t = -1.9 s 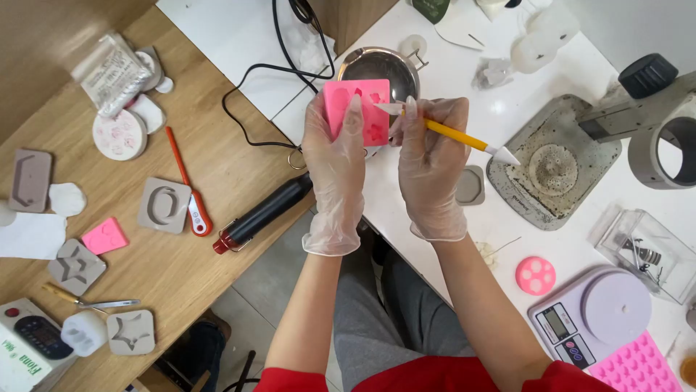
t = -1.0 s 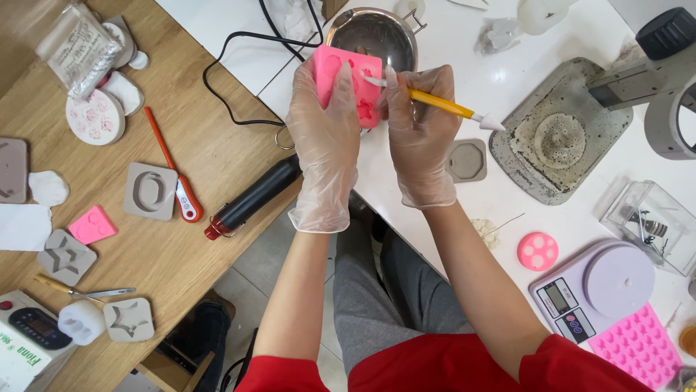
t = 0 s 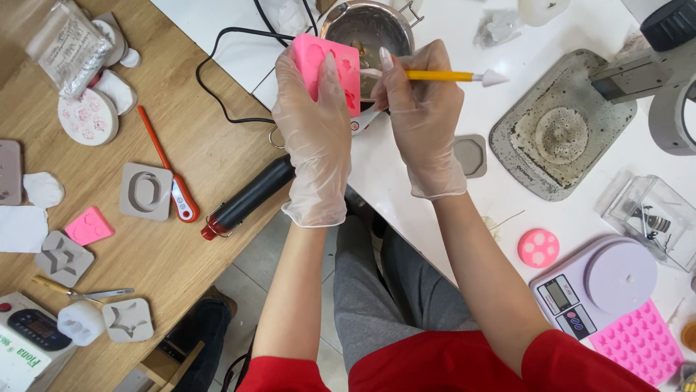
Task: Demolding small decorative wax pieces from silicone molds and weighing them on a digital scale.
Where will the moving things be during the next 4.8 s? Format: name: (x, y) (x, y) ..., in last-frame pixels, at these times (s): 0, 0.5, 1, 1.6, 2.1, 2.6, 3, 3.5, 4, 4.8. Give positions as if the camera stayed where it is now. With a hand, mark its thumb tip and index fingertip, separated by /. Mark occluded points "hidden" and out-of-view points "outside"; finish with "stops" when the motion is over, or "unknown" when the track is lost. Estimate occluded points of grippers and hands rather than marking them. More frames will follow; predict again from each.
yellow sculpting tool with white tips: (433, 75) (430, 87) (430, 78) (430, 84) (431, 79) (438, 96) (431, 103) (411, 120) (416, 112) (388, 130)
left hand: (329, 66)/(307, 46) (330, 61)/(305, 42) (330, 67)/(311, 43) (338, 63)/(318, 41) (341, 68)/(323, 47) (336, 67)/(316, 52) (337, 70)/(318, 51) (344, 69)/(321, 44) (341, 69)/(316, 46) (336, 67)/(312, 51)
right hand: (384, 62)/(406, 77) (385, 73)/(403, 80) (400, 67)/(410, 77) (402, 69)/(413, 82) (406, 58)/(403, 77) (402, 71)/(416, 88) (388, 81)/(408, 96) (371, 91)/(380, 102) (383, 87)/(394, 98) (356, 104)/(364, 102)

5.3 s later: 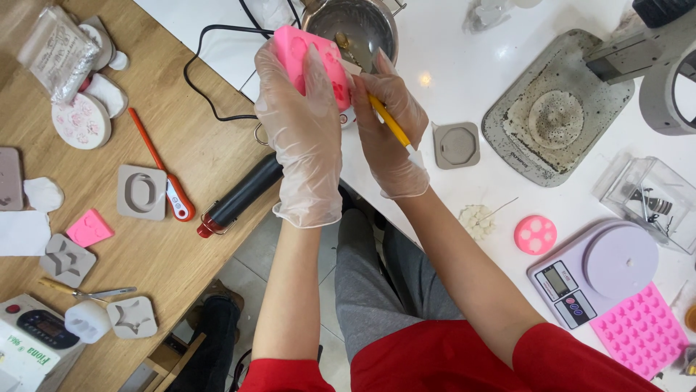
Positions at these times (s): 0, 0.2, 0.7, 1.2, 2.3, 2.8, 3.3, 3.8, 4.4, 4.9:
rectangular pink silicone mold: (312, 65) (315, 65) (317, 67) (318, 61) (316, 65) (320, 66) (320, 68) (323, 72) stops
yellow sculpting tool with white tips: (384, 113) (384, 114) (396, 106) (412, 90) (399, 96) (405, 93) (410, 90) (416, 79) (409, 94) (407, 93)
left hand: (315, 55)/(285, 38) (315, 51)/(290, 39) (317, 52)/(295, 42) (317, 47)/(299, 32) (313, 52)/(295, 43) (322, 52)/(305, 38) (321, 55)/(297, 38) (320, 60)/(301, 43) stops
right hand: (351, 87)/(358, 88) (354, 84)/(361, 90) (363, 76)/(374, 91) (380, 65)/(393, 76) (360, 74)/(373, 82) (366, 73)/(381, 79) (368, 72)/(388, 82) (390, 58)/(401, 75) (373, 75)/(393, 88) (367, 72)/(387, 84)

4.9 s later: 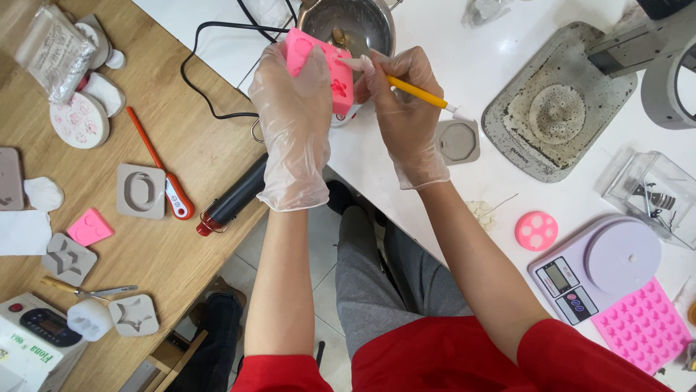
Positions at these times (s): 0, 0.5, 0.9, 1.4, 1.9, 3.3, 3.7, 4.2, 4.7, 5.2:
rectangular pink silicone mold: (320, 70) (321, 69) (325, 68) (325, 71) (326, 76) (322, 72) (329, 68) (330, 65) (330, 65) (335, 60)
yellow sculpting tool with white tips: (405, 87) (408, 89) (420, 78) (417, 79) (393, 111) (406, 91) (415, 90) (416, 94) (418, 91) (411, 88)
left hand: (315, 57)/(299, 42) (316, 55)/(300, 41) (317, 57)/(301, 37) (318, 63)/(302, 45) (317, 64)/(306, 55) (313, 63)/(304, 45) (320, 58)/(309, 39) (320, 53)/(306, 35) (322, 53)/(307, 32) (329, 48)/(310, 24)
right hand: (364, 67)/(384, 78) (369, 66)/(385, 77) (383, 58)/(400, 70) (372, 61)/(392, 72) (360, 82)/(373, 89) (366, 70)/(386, 81) (376, 66)/(400, 82) (375, 65)/(400, 81) (376, 64)/(403, 80) (365, 61)/(388, 76)

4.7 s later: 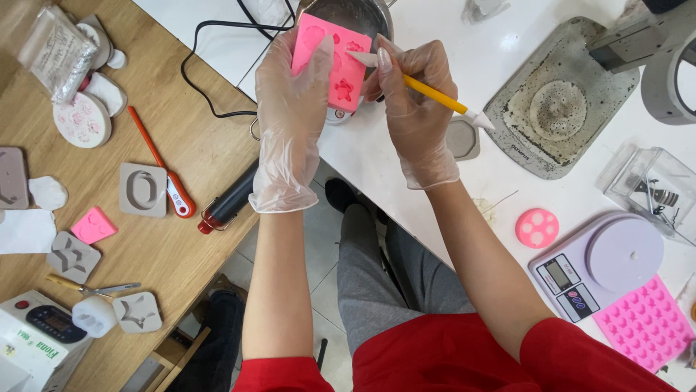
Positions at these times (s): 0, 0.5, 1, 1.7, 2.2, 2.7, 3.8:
rectangular pink silicone mold: (332, 62) (337, 57) (337, 62) (325, 57) (322, 46) (315, 35) (441, 91)
yellow sculpting tool with white tips: (421, 88) (414, 85) (421, 85) (421, 50) (438, 34) (439, 40) (580, 259)
left hand: (323, 49)/(309, 28) (330, 44)/(311, 20) (326, 44)/(316, 33) (319, 41)/(300, 28) (326, 38)/(305, 8) (317, 31)/outside (436, 94)/(409, 88)
right hand: (378, 60)/(406, 77) (367, 57)/(390, 72) (386, 57)/(401, 76) (386, 22)/(398, 41) (403, 6)/(411, 40) (403, 12)/(416, 37) (558, 255)/(556, 222)

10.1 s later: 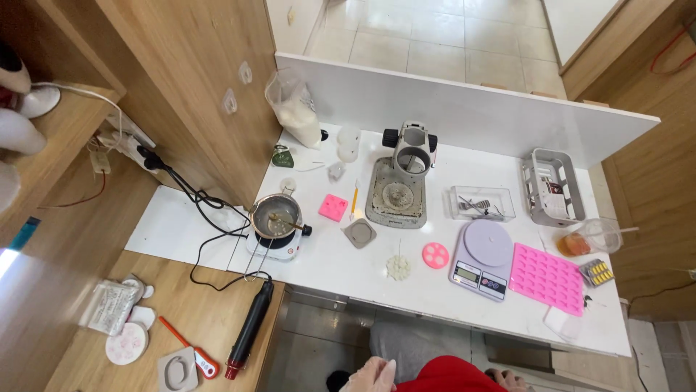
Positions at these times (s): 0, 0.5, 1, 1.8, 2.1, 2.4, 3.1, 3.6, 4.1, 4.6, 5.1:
round pink mold with white wax pieces: (435, 255) (435, 255) (435, 255) (439, 257) (448, 262) (455, 250) (579, 315) (562, 345) (520, 315) (542, 316) (526, 317)
left hand: (389, 362)/(386, 371) (396, 376)/(402, 385) (426, 371)/(433, 374) (464, 355)/(464, 354) (460, 354)/(466, 355) (464, 320)/(463, 320) (570, 364)/(572, 321) outside/(544, 333) (509, 389)/(483, 305) (538, 322)/(512, 294) (536, 325)/(510, 315)

